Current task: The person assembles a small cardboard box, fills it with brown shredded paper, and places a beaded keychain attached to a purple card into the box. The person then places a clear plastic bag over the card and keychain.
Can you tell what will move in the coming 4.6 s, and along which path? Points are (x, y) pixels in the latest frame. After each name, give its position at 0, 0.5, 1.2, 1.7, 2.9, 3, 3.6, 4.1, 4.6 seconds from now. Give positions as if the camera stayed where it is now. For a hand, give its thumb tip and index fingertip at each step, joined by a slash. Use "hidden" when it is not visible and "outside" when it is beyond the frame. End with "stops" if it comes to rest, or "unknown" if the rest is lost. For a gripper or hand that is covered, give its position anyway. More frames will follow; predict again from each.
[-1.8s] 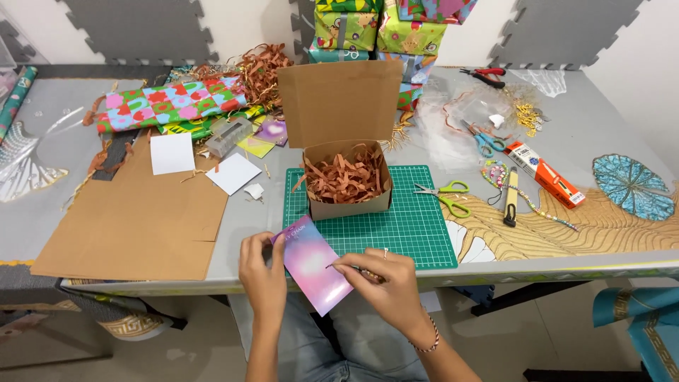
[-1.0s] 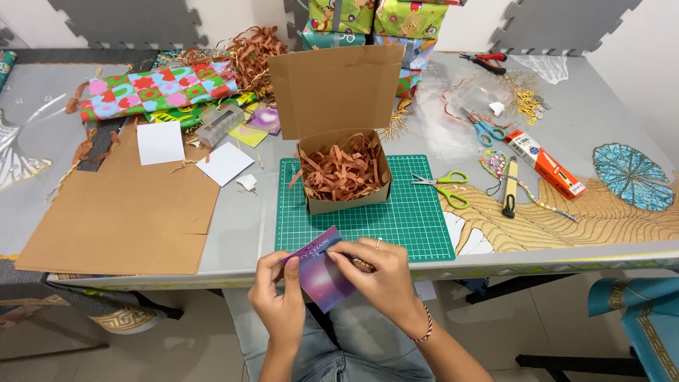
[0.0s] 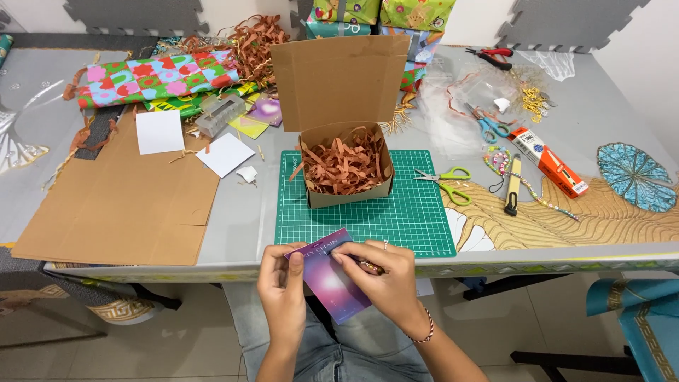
purple keychain card: (330, 276) (329, 279) (343, 281) (348, 289) (345, 282) (343, 280) (347, 284) stops
beaded keychain: (369, 266) (367, 278) (379, 273) (384, 273) (380, 274) (380, 274) (386, 273) (392, 267) (390, 268)
left hand: (297, 254)/(300, 256) (298, 254)/(309, 257) (335, 268)/(335, 254) (339, 264)/(341, 266) (339, 268)/(324, 267) (341, 268)/(328, 245) (344, 277)/(338, 279) (340, 275)/(342, 269) (339, 273)/(348, 269)
right hand: (335, 255)/(336, 251) (333, 264)/(335, 263) (346, 262)/(347, 260) (350, 261)/(353, 259) (353, 264)/(354, 261) (353, 263)/(352, 260) (356, 269)/(367, 256) (358, 266)/(379, 244) (358, 270)/(378, 250)

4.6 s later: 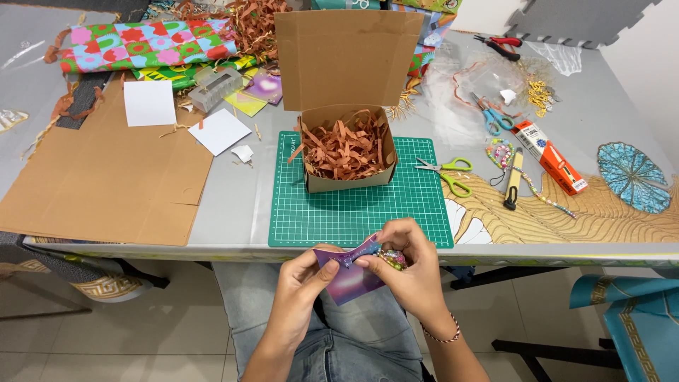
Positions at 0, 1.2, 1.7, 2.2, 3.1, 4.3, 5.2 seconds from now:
left hand: (338, 260)/(346, 257) (339, 255)/(330, 237) (339, 257)/(344, 262) (340, 258)/(333, 243) (337, 257)/(342, 249) (338, 257)/(316, 245) (337, 256)/(336, 259)
right hand: (357, 259)/(379, 239) (357, 253)/(377, 236) (356, 257)/(376, 241) (356, 256)/(359, 253) (353, 255)/(351, 258) (357, 255)/(360, 258) (346, 257)/(349, 253)

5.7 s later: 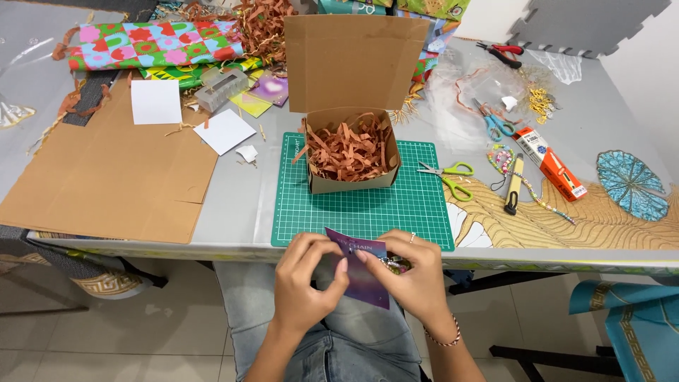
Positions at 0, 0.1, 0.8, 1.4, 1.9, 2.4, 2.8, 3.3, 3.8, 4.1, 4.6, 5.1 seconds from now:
purple keychain card: (360, 270) (359, 269) (360, 272) (360, 276) (360, 275) (347, 270) (333, 268) (332, 267) (330, 254) (338, 258) (332, 269) (343, 270)
beaded keychain: (396, 264) (393, 264) (398, 263) (387, 270) (395, 265) (389, 264) (369, 265) (346, 276) (334, 266) (345, 273) (335, 291) (345, 287)
left hand: (342, 258)/(338, 256) (346, 258)/(340, 256) (329, 265)/(329, 262) (332, 263)/(335, 269) (350, 261)/(343, 259) (341, 254)/(340, 255) (329, 233)/(326, 236) (326, 230)/(322, 236) (319, 241)/(317, 243) (325, 240)/(325, 243) (319, 233)/(318, 244) (328, 235)/(327, 234)
right hand: (359, 251)/(364, 253) (356, 252)/(365, 257) (359, 254)/(366, 256) (349, 263)/(352, 261) (356, 255)/(361, 257) (351, 257)/(356, 262) (353, 272)/(366, 247) (355, 294)/(358, 269) (349, 285)/(356, 262) (361, 262)/(368, 232) (331, 267)/(332, 248) (346, 246)/(341, 238)

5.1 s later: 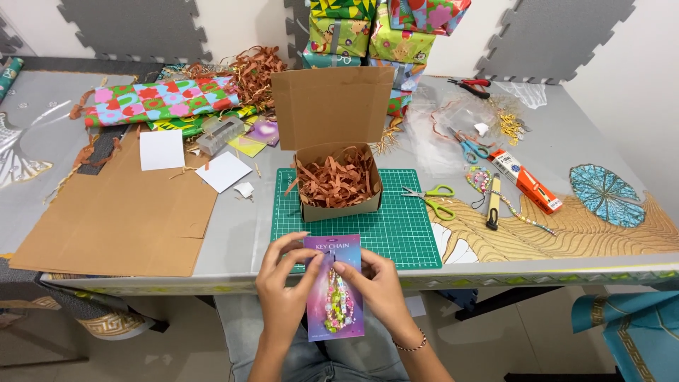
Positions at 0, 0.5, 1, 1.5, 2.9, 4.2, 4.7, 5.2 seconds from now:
purple keychain card: (334, 288) (343, 283) (439, 267) (493, 282) (461, 281) (437, 163) (493, 137) (493, 207)
beaded keychain: (337, 303) (345, 298) (435, 282) (490, 295) (466, 299) (446, 186) (506, 163) (526, 225)
clear plastic bag: hidden hidden (429, 143) (429, 134) (467, 87) (460, 90) (409, 152) (384, 231)
left hand: (319, 255)/(318, 255) (338, 271)/(334, 275) (425, 170)/(423, 163) (446, 159)/(448, 164) (466, 54)/(470, 52) (451, 79)/(458, 76) (401, 136)/(402, 132) (369, 227)/(370, 205)
right hand: (336, 266)/(332, 259) (341, 255)/(342, 264) (452, 245)/(453, 258) (512, 270)/(511, 281) (495, 271)/(494, 284) (457, 145)/(448, 148) (510, 113)/(522, 113) (539, 176)/(552, 190)

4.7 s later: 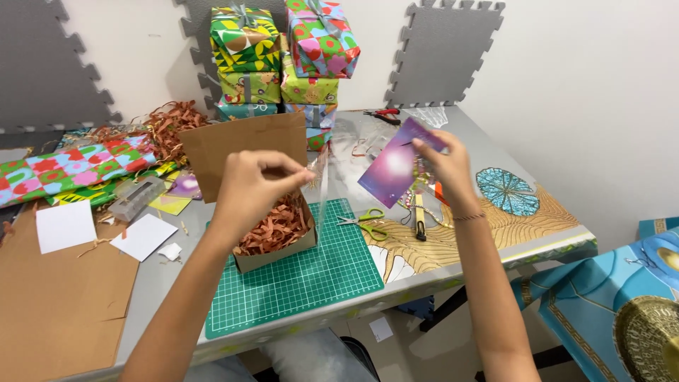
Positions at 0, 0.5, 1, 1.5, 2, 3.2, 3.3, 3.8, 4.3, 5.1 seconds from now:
purple keychain card: (400, 162) (395, 231) (323, 365) (315, 359) (317, 355) (362, 380) (353, 367) (318, 288) (266, 320) (313, 303)
beaded keychain: (416, 183) (424, 241) (353, 358) (333, 357) (329, 360) outside (354, 379) (336, 294) (301, 316) (332, 319)
clear plastic bag: (321, 191) (306, 273) (274, 333) (277, 340) (279, 332) (229, 362) (229, 361) (246, 351) (249, 378) (264, 350)
left hand: (311, 179)/(311, 175) (292, 272)/(289, 250) (247, 321)/(250, 329) (245, 343)/(237, 322) (248, 324)/(264, 329) (237, 340)/(239, 353) (246, 340)/(240, 358) (276, 322)/(262, 348) (292, 319)/(293, 300) (274, 358)/(288, 346)
right hand: (408, 141)/(419, 139) (424, 198)/(437, 208) (333, 325)/(341, 324) (320, 339)/(319, 338) (325, 333)/(324, 333) (356, 367)/(356, 375) (357, 338)/(359, 343) (346, 264)/(351, 265) (304, 280)/(310, 279) (340, 287)/(346, 290)

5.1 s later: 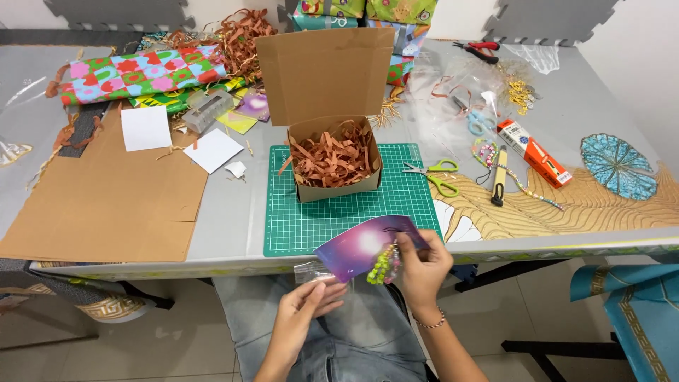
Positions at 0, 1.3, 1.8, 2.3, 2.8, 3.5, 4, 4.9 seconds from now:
purple keychain card: (368, 246) (368, 267) (381, 259) (373, 267) (369, 275) (338, 285) (340, 279) (352, 276)
beaded keychain: (385, 265) (390, 279) (401, 272) (394, 279) (394, 282) (353, 288) (333, 289) (344, 285)
clear plastic bag: (315, 278) (345, 305) (342, 295) (345, 302) (341, 315) (343, 309) (349, 319) (351, 326)
left hand: (323, 287)/(336, 279) (339, 306)/(354, 302) (334, 305)/(337, 278) (340, 312)/(348, 294) (338, 314)/(347, 289) (348, 296)/(354, 292) (348, 314)/(352, 301) (355, 315)/(354, 298)
right hand: (400, 236)/(404, 240) (404, 251)/(407, 258) (420, 249)/(422, 253) (414, 258)/(415, 264) (400, 257)/(406, 266) (345, 275)/(347, 274) (341, 256)/(336, 247) (337, 288)/(356, 280)

